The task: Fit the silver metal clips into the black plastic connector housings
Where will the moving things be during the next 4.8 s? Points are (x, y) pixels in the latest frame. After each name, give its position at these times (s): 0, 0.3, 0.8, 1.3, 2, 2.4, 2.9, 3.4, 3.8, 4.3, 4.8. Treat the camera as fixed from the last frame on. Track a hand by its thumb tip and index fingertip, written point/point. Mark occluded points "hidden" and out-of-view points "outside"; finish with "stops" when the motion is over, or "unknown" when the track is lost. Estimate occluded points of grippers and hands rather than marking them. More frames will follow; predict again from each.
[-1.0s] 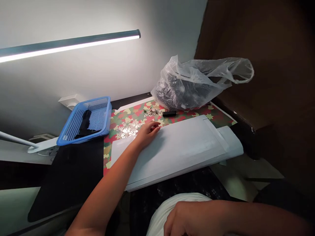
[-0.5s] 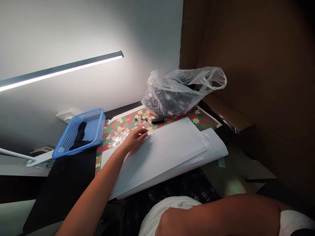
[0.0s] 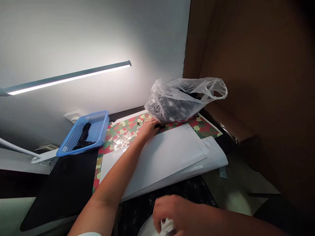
black plastic connector housing: (159, 126) (154, 129) (155, 135) (158, 138) (155, 137) (143, 134) (147, 137) stops
small white sticker: hidden hidden hidden hidden (196, 122) (160, 134) (147, 136) stops
left hand: (159, 129)/(163, 125) (155, 128)/(157, 129) (156, 135)/(159, 136) (158, 139)/(160, 142) (156, 137)/(159, 135) (141, 130)/(148, 130) (145, 128)/(150, 135) (146, 128)/(150, 137) stops
right hand: outside (192, 134)/(192, 131) (192, 128)/(188, 121) (187, 123)/(188, 118) (194, 124)/(197, 124) (160, 134)/(162, 129) (147, 134)/(147, 133) (147, 135)/(146, 135) stops

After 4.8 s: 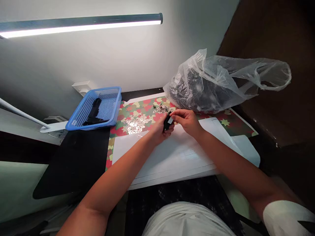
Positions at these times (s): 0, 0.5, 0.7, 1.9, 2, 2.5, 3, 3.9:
black plastic connector housing: (167, 122) (168, 122) (168, 122) (168, 123) (169, 123) (170, 122) (209, 78) hidden
left hand: (168, 111)/(171, 121) (168, 111)/(171, 120) (169, 111)/(172, 121) (170, 111)/(172, 121) (170, 111)/(171, 122) (169, 112)/(173, 121) (163, 109)/(171, 118) (102, 127)/(99, 118)
right hand: (170, 116)/(170, 118) (171, 116)/(169, 116) (171, 116)/(170, 116) (172, 116)/(169, 119) (172, 116)/(170, 118) (169, 118)/(167, 108) (220, 71)/(214, 71) (199, 153)/(197, 146)

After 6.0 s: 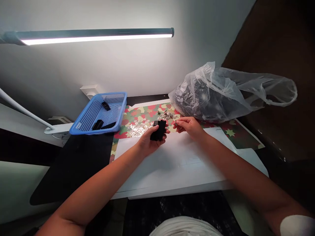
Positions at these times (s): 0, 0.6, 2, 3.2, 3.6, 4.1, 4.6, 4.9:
black plastic connector housing: (156, 130) (160, 132) (165, 130) (173, 144) (174, 147) (175, 151) (173, 146) (174, 148)
black plastic connector housing: (161, 130) (169, 132) (169, 153) stops
left hand: (160, 126)/(166, 126) (155, 119)/(169, 125) (166, 130)/(166, 127) (170, 141)/(171, 144) (172, 142)/(169, 147) (173, 146)/(169, 149) (179, 143)/(175, 144) (178, 144)/(174, 147)
right hand: (174, 122)/(174, 125) (178, 121)/(176, 116) (178, 126)/(178, 123) (171, 134)/(168, 136) (169, 135)/(167, 137) (171, 137)/(169, 141) (174, 133)/(170, 136) (173, 134)/(169, 138)

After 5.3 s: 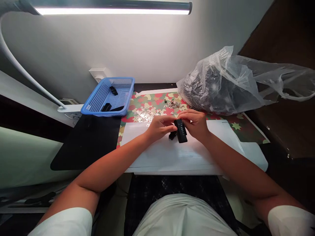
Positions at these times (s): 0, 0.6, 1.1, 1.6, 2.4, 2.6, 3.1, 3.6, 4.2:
black plastic connector housing: (181, 130) (180, 130) (183, 129) (182, 132) (185, 128) (181, 128) (165, 114) (169, 113) (173, 112)
left hand: (180, 129)/(178, 124) (179, 125)/(174, 123) (178, 123)/(177, 120) (178, 124)/(177, 125) (179, 124)/(175, 123) (179, 122)/(175, 120) (163, 104)/(165, 105) (166, 109)/(166, 103) (172, 116)/(171, 107)
right hand: (179, 118)/(177, 122) (180, 118)/(176, 122) (179, 118)/(177, 122) (178, 121)/(176, 125) (180, 118)/(176, 122) (178, 118)/(175, 121) (184, 113)/(181, 108) (180, 115)/(180, 113) (179, 114)/(177, 113)

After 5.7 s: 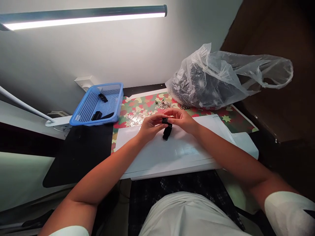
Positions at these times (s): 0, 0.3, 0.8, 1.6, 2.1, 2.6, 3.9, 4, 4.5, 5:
left hand: (169, 126)/(168, 118) (170, 128)/(170, 120) (170, 128)/(171, 122) (167, 122)/(165, 117) (167, 124)/(164, 120) (167, 122)/(164, 116) (161, 113)/(160, 112) stops
right hand: (167, 120)/(163, 116) (167, 123)/(164, 118) (167, 124)/(164, 120) (167, 122)/(165, 121) (166, 124)/(165, 124) (164, 124)/(162, 115) (220, 111)/(220, 107) (220, 109)/(221, 107) (219, 110)/(220, 109) (225, 107)/(228, 107)

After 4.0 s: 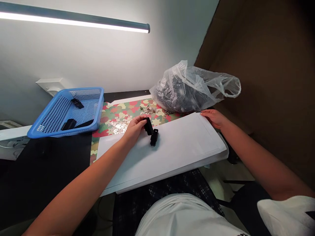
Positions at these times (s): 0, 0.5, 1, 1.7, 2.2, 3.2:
small white sticker: hidden hidden hidden (155, 116) (148, 120) (149, 122)
left hand: (148, 120)/(147, 119) (149, 122)/(149, 120) (149, 122)/(149, 121) (138, 120)/(142, 116) (150, 125)/(146, 119) (152, 126)/(149, 119)
right hand: (199, 115)/(199, 113) (198, 116)/(198, 115) (202, 113)/(204, 113) (154, 118)/(158, 114) (149, 120)/(153, 117) (151, 122)/(154, 119)

